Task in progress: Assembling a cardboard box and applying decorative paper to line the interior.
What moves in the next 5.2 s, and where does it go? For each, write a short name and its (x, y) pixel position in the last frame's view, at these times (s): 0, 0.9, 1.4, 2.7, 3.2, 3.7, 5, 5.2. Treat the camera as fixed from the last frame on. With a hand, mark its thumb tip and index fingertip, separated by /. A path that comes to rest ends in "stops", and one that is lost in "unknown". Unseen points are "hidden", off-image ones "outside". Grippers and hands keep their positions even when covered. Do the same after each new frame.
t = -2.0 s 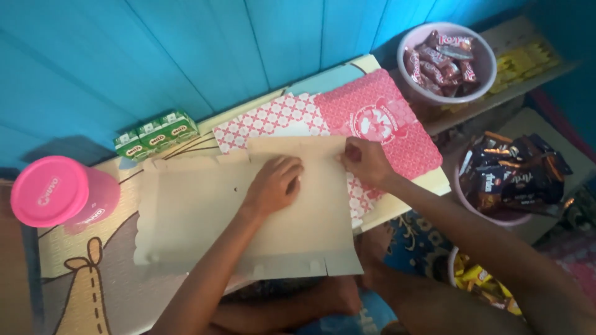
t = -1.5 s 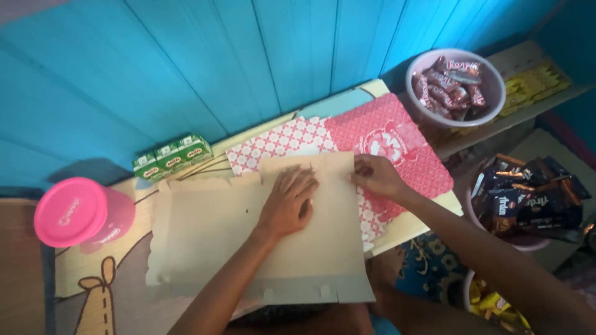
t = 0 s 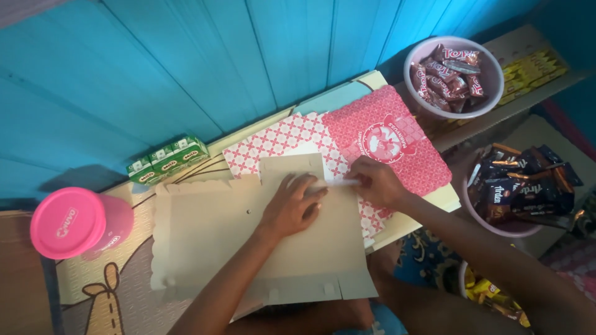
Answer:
left hand: (318, 206)/(326, 191) (318, 207)/(322, 194) (317, 206)/(322, 193) (317, 206)/(325, 192) (317, 206)/(325, 192) (316, 206)/(327, 191) (347, 193)/(340, 176) (347, 205)/(337, 177)
right hand: (354, 186)/(350, 178) (352, 186)/(342, 183) (339, 187)/(332, 182) (356, 188)/(349, 184) (355, 184)/(348, 183) (351, 187)/(351, 178) (353, 189)/(354, 175) (355, 192)/(355, 178)

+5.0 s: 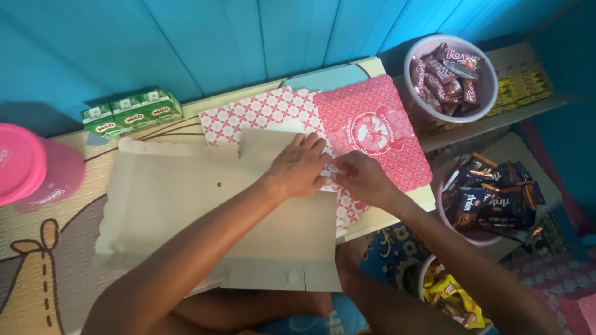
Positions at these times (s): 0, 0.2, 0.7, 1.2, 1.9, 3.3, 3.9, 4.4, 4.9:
unfolded cardboard box with plain brown inside: (228, 209) (228, 209) (220, 214) (218, 216) (221, 216) stops
left hand: (327, 181)/(322, 162) (324, 193)/(319, 163) (313, 205)/(312, 168) (308, 218)/(306, 175) (303, 218)/(308, 188) stops
right hand: (333, 177)/(335, 164) (334, 180)/(336, 166) (328, 172)/(326, 176) (318, 171)/(326, 178) (315, 175)/(326, 179) (311, 171)/(326, 176) (318, 174)/(326, 174) stops

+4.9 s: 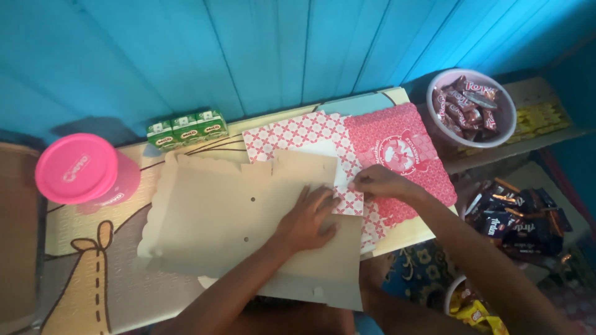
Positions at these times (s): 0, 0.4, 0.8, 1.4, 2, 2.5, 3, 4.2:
unfolded cardboard box with plain brown inside: (258, 223) (260, 224) (255, 231) (268, 206) (257, 232) (236, 250) (192, 251) (312, 212)
left hand: (335, 228)/(341, 199) (328, 218)/(329, 192) (279, 288)/(277, 260) (276, 331)/(245, 310) (244, 299)/(225, 282) (239, 306)/(219, 290) (203, 333)/(158, 309) (265, 243)/(248, 216)
right hand: (350, 186)/(355, 188) (361, 179)/(353, 185) (331, 180)/(327, 163) (324, 167)/(313, 142) (306, 182)/(304, 173) (307, 197)/(302, 193) (307, 196)/(309, 188) (382, 210)/(389, 198)

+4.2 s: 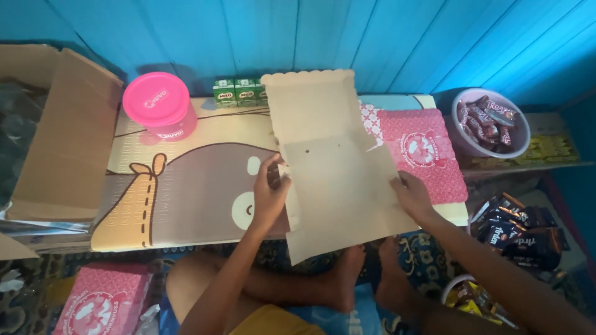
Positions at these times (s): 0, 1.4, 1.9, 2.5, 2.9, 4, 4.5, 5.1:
unfolded cardboard box with plain brown inside: (331, 167) (343, 136) (340, 132) (341, 136) (341, 136) (340, 139) (339, 143) (337, 162)
left hand: (290, 179)/(279, 157) (301, 142)/(279, 118) (329, 214)/(331, 199) (325, 215)/(316, 188) (323, 214)/(315, 189) (315, 214)/(315, 195) (313, 218)/(314, 199) (313, 222)/(313, 204)
right hand: (390, 179)/(396, 174) (389, 164)/(401, 153) (370, 185)/(369, 167) (364, 214)/(365, 188) (364, 215)/(365, 189) (376, 213)/(368, 195) (377, 216)/(370, 197) (398, 222)/(394, 200)

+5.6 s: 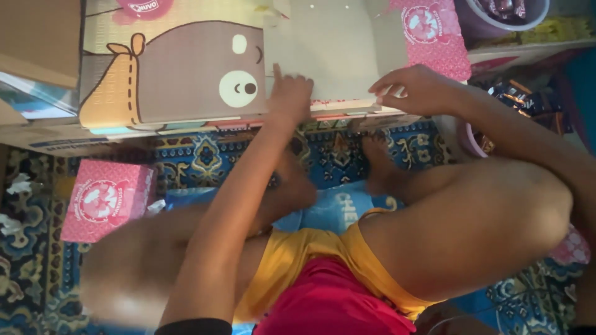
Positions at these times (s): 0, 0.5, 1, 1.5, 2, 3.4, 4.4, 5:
unfolded cardboard box with plain brown inside: (326, 39) (331, 36) (331, 25) (337, 16) (335, 12) (325, 13) stops
left hand: (309, 115)/(303, 88) (293, 103)/(296, 97) (302, 103)/(300, 91) (311, 106)/(312, 80) (314, 106)/(313, 79) (311, 100)/(310, 80) (313, 90)/(310, 75) (314, 81)/(312, 72)
right hand: (386, 101)/(377, 90) (365, 130)/(355, 119) (409, 48)/(406, 36) (372, 105)/(368, 76) (368, 102)/(368, 74) (364, 42)/(360, 20) (363, 99)/(354, 76) (359, 101)/(355, 76)

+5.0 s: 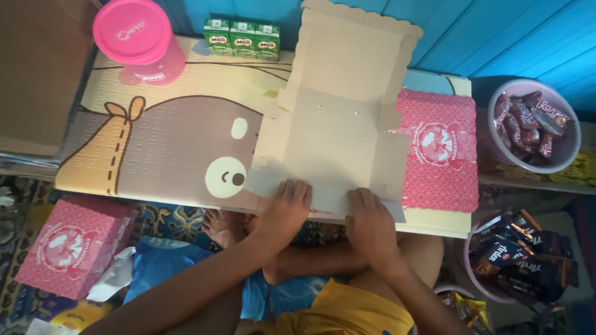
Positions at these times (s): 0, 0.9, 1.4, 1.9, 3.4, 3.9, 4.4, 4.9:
unfolded cardboard box with plain brown inside: (336, 119) (332, 121) (332, 121) (330, 122) (323, 120) (330, 120) (331, 118) (331, 114)
left hand: (304, 195)/(303, 185) (285, 205)/(288, 178) (284, 201)/(289, 178) (276, 202)/(275, 175) (265, 182)/(267, 165) (283, 200)/(289, 182) (274, 190)/(279, 190) (271, 190)/(274, 190)
right hand: (350, 220)/(351, 193) (331, 212)/(325, 188) (318, 215)/(316, 186) (308, 209)/(308, 187) (283, 190)/(282, 176) (358, 226)/(352, 196) (365, 209)/(357, 194) (371, 212)/(360, 197)

